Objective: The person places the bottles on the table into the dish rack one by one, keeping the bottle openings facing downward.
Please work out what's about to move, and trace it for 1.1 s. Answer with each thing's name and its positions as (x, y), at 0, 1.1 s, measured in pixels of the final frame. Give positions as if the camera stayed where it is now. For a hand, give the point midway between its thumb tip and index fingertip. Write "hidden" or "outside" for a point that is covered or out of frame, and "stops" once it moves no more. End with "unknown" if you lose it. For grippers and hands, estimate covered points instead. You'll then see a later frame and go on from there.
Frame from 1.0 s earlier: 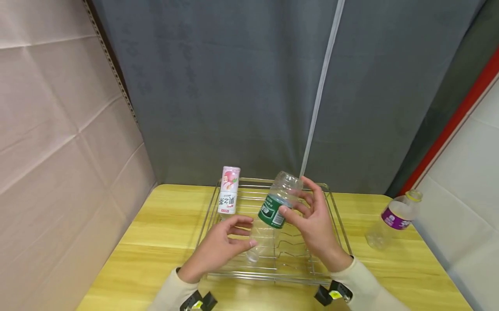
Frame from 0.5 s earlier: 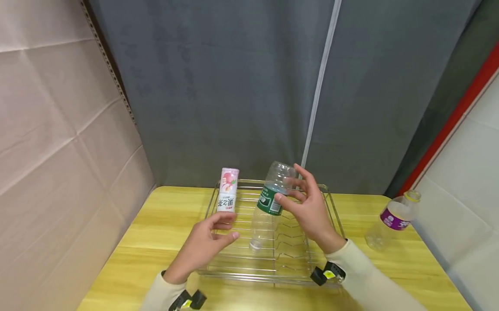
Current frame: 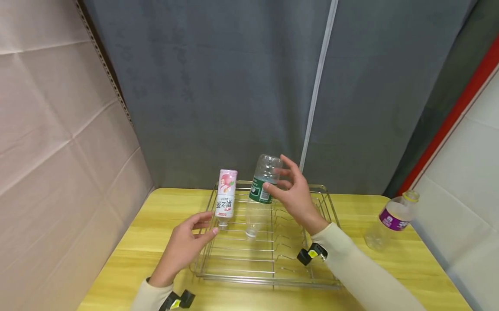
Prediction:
clear bottle with green label: (261, 194) (249, 191)
left hand: (215, 222) (202, 226)
right hand: (272, 171) (255, 169)

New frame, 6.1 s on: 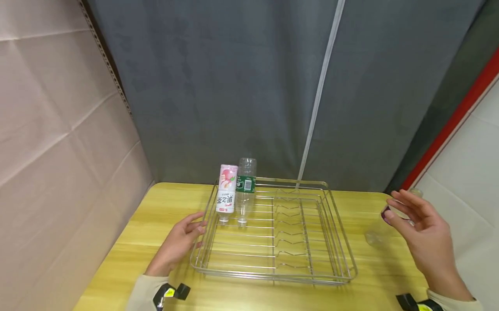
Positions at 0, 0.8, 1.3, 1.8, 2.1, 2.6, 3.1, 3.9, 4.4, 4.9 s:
clear bottle with purple label: (393, 219) (393, 219) (393, 219) (394, 219) (393, 219) (392, 218) (389, 217) (382, 212) (370, 209) (353, 208)
right hand: (396, 204) (432, 215) (417, 216) (404, 216) (401, 215) (399, 215) (400, 212) (390, 205) (375, 203) (356, 206)

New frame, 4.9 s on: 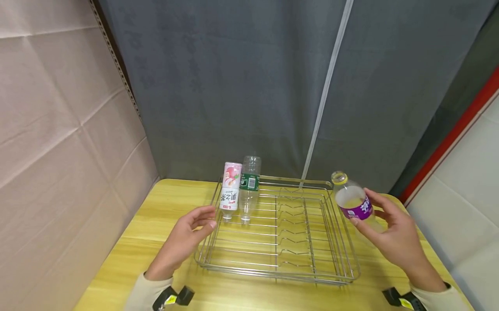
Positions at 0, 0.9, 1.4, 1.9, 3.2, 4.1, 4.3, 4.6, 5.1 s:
clear bottle with purple label: (358, 208) (317, 221) (300, 237) (291, 246) (285, 237) (274, 217) (274, 216) (277, 217) (285, 221)
left hand: (215, 216) (245, 220) (259, 223) (271, 236) (270, 239) (254, 226) (252, 226) (255, 228) (266, 234)
right hand: (360, 207) (315, 223) (294, 239) (285, 249) (281, 247) (303, 211) (309, 205) (313, 203) (310, 208)

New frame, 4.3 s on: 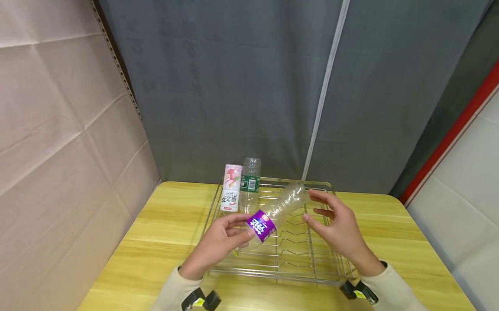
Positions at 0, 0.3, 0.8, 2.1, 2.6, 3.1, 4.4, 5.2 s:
clear bottle with purple label: (274, 216) (276, 217) (284, 221) (287, 218) (287, 212) (290, 196) (277, 179) (268, 188)
left hand: (252, 226) (255, 228) (265, 234) (268, 233) (266, 231) (246, 221) (204, 217) (207, 220)
right hand: (307, 205) (312, 203) (309, 208) (298, 206) (299, 199) (301, 185) (282, 164) (271, 172)

